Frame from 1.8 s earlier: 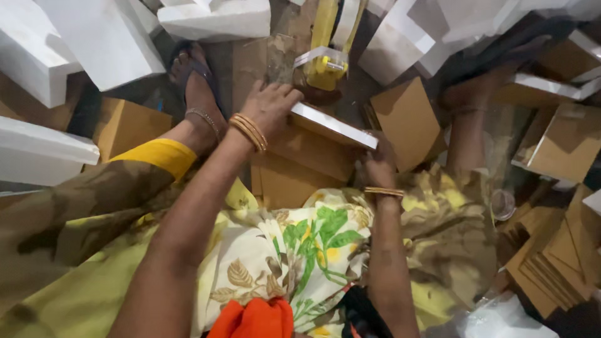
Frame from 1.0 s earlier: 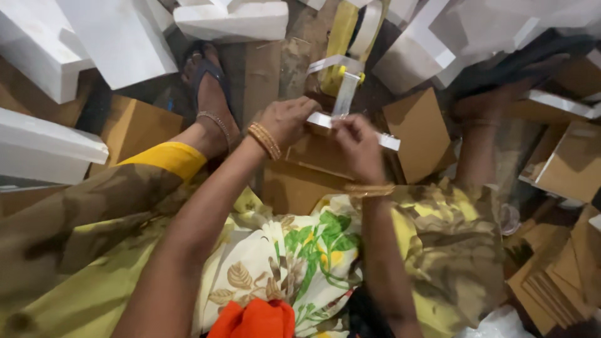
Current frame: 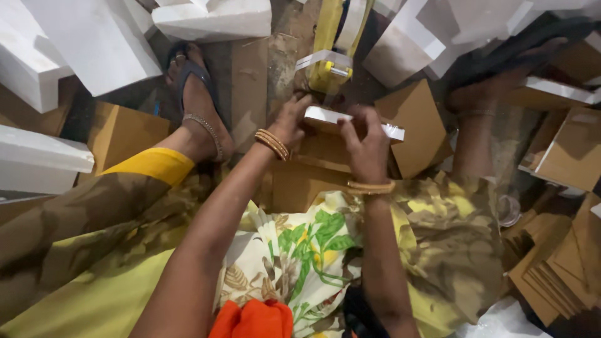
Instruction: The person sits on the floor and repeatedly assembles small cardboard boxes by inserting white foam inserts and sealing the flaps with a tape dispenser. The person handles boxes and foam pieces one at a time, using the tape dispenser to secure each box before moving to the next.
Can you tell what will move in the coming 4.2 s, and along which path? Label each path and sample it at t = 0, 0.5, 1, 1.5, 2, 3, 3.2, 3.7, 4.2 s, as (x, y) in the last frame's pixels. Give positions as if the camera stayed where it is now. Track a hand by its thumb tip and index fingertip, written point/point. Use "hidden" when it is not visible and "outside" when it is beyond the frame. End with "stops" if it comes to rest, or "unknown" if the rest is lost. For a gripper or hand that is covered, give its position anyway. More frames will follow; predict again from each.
white foam corner piece with cardboard lining: (343, 137) (339, 153) (336, 161) (335, 156) (338, 154) (312, 129) (307, 135) (299, 135) (297, 135)
left hand: (301, 124)/(316, 100) (304, 139)/(316, 118) (301, 144)/(307, 125) (305, 149)/(313, 110) (296, 145)/(305, 126) (312, 118)/(319, 88) (313, 127)/(327, 103) (316, 127)/(323, 106) (309, 124)/(318, 109)
right hand: (342, 124)/(352, 114) (333, 110)/(356, 65) (336, 133)/(338, 114) (342, 162)/(343, 131) (344, 161)/(345, 129) (339, 178)/(351, 163) (333, 173)/(346, 152) (363, 141)/(370, 122) (343, 80)/(345, 86)

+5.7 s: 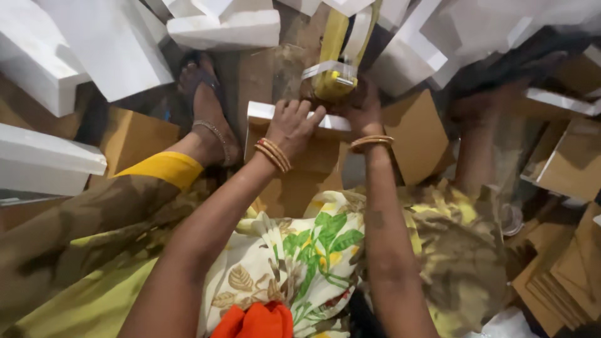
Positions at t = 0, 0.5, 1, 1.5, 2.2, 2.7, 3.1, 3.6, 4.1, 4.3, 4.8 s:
white foam corner piece with cardboard lining: (299, 134) (302, 148) (330, 155) (328, 148) (351, 142) (352, 142) (349, 141) (354, 146) (347, 161) stops
left hand: (309, 123)/(321, 107) (314, 138)/(327, 128) (304, 146)/(309, 120) (302, 134)/(311, 115) (317, 131)/(322, 113) (330, 133)/(320, 118) (313, 134)/(320, 117) (307, 140)/(318, 111) (306, 151)/(315, 126) (303, 156)/(316, 128) (306, 156)/(306, 136)
right hand: (339, 105)/(356, 75) (350, 134)/(355, 122) (378, 169)/(377, 145) (355, 66)/(356, 64) (322, 145)/(321, 140) (324, 144)/(319, 140) (355, 132)/(362, 122) (345, 104)/(362, 75) (332, 119)/(345, 84) (329, 124)/(336, 96) (326, 137)/(324, 122)

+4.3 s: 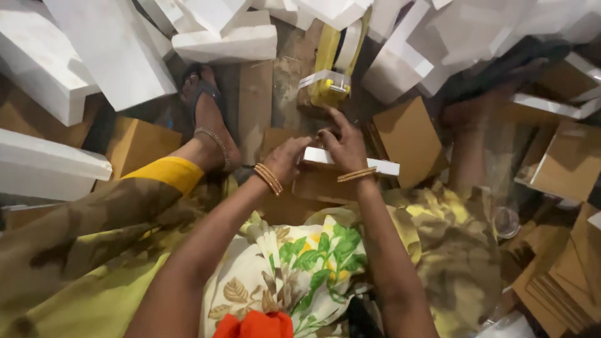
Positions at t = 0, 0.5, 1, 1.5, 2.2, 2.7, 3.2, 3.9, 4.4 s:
white foam corner piece with cardboard lining: (342, 172) (341, 171) (340, 170) (342, 173) (278, 83) hidden hidden hidden hidden
stack of flat brown cardboard sheets: (299, 202) (299, 202) (299, 202) (299, 202) (299, 202) (309, 177) (324, 155) (334, 142) (324, 134)
left hand: (300, 166)/(311, 139) (303, 166)/(302, 147) (303, 167)/(304, 142) (301, 169)/(309, 136) (305, 164)/(297, 146) (284, 159)/(263, 133) (274, 113)/(272, 94) (304, 137)/(298, 125) (284, 143)/(276, 150)
right hand: (323, 135)/(329, 108) (321, 148)/(320, 134) (341, 174)/(344, 148) (345, 180)/(345, 154) (358, 166)/(361, 135) (336, 185)/(348, 184) (352, 175)/(358, 160) (354, 172)/(359, 157) (368, 169)/(369, 157)

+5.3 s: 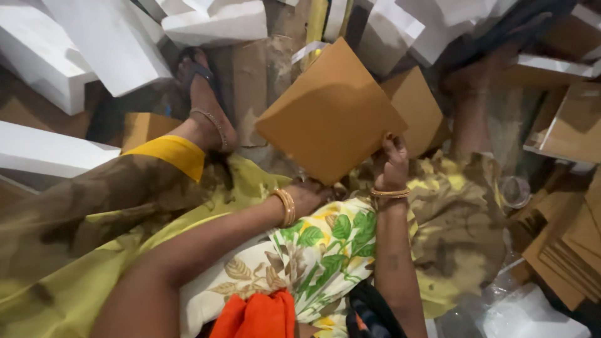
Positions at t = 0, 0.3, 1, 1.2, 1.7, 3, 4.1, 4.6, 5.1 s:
stack of flat brown cardboard sheets: (331, 111) (315, 135) (301, 141) (300, 142) (300, 143) (294, 161) stops
white L-shaped foam piece: (389, 34) (389, 34) (389, 34) (389, 34) (389, 34) (300, 148) (310, 122) (311, 120) (299, 126)
creased brown cardboard sheet: (416, 111) (416, 111) (416, 111) (416, 111) (416, 111) (416, 111) (405, 101) (409, 92) (338, 108)
left hand: (327, 211)/(329, 204) (319, 247)/(321, 240) (277, 141)/(282, 121) (282, 130)/(286, 100) (294, 96)/(284, 79) (276, 100)/(276, 95) (286, 112)/(299, 100) (298, 117)/(301, 97) (296, 115)/(296, 95)
right hand: (388, 137)/(388, 128) (365, 138)/(363, 131) (312, 168)/(325, 148) (300, 186)/(298, 150) (302, 167)/(312, 141) (290, 176)/(285, 153) (394, 124)/(409, 108) (406, 122)/(409, 107) (350, 147)/(352, 131)

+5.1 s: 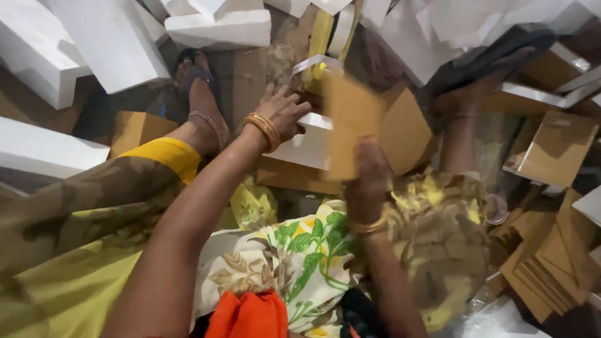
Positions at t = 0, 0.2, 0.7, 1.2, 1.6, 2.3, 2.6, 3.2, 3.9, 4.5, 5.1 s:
white L-shaped foam piece: (305, 138) (310, 136) (323, 130) (320, 126) (319, 124) (308, 129) (310, 128) (301, 119) (302, 114) (301, 117) (297, 117)
creased brown cardboard sheet: (352, 125) (306, 130) (299, 151) (306, 149) (307, 146) (309, 149) (309, 150) (305, 137) stops
left hand: (301, 127)/(303, 107) (300, 124)/(300, 106) (314, 136)/(303, 117) (293, 130)/(302, 111) (295, 135)/(300, 113) (283, 147)/(269, 142) (283, 146)/(274, 140) (300, 123)/(299, 98) (292, 121)/(299, 98) (292, 117)/(297, 99) (295, 125)/(298, 100)
right hand: (354, 162)/(358, 147) (315, 168)/(309, 147) (299, 173)/(299, 149) (314, 173)/(308, 146) (345, 150)/(357, 138) (341, 143)/(339, 131) (342, 148)/(341, 131) (326, 130)/(326, 119) (332, 125)/(331, 125) (341, 130)/(348, 125) (329, 98)/(342, 69)

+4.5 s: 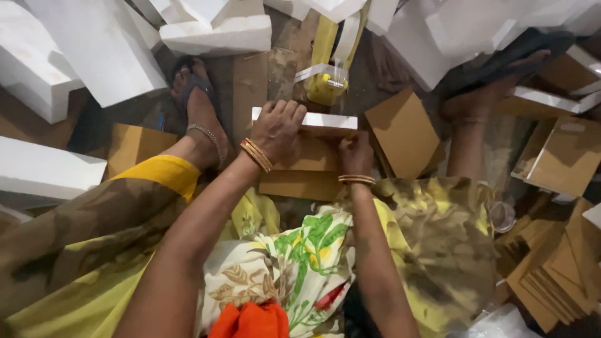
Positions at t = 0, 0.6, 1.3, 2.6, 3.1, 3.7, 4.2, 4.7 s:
white L-shaped foam piece: (306, 126) (302, 126) (312, 155) (297, 122) (286, 119) (300, 123) (317, 124) (336, 129)
creased brown cardboard sheet: (307, 150) (307, 150) (307, 179) (293, 148) (284, 145) (296, 147) (314, 148) (329, 152)
left hand: (297, 128)/(302, 111) (300, 136)/(302, 112) (304, 151)/(312, 140) (277, 121)/(289, 107) (263, 126)/(253, 86) (261, 129)/(263, 104) (270, 130)/(279, 108) (286, 127)/(292, 104)
right hand: (346, 139)/(354, 133) (335, 108)/(347, 79) (345, 141)/(345, 127) (321, 142)/(335, 112) (322, 142)/(319, 115) (337, 140)/(335, 115) (335, 68)/(332, 67) (301, 143)/(300, 138)

